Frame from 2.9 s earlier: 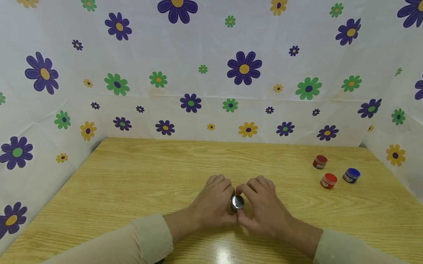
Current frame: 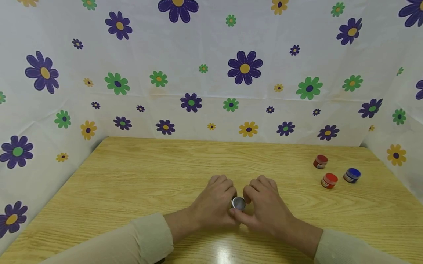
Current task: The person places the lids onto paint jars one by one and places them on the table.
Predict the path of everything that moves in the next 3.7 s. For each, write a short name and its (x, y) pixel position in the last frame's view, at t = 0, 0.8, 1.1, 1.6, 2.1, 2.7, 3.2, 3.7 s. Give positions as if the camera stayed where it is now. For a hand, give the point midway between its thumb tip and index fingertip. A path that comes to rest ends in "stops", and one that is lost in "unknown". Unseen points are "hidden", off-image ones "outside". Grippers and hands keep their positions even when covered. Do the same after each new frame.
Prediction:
dark paint jar with shiny lid: (239, 205) (239, 204) (239, 205) (238, 204) (238, 207) (247, 207) (272, 205) (303, 204)
left hand: (228, 203) (230, 205) (228, 204) (228, 203) (229, 206) (229, 205) (210, 202) (187, 194)
right hand: (231, 202) (231, 200) (231, 201) (227, 199) (230, 202) (239, 202) (260, 200) (289, 199)

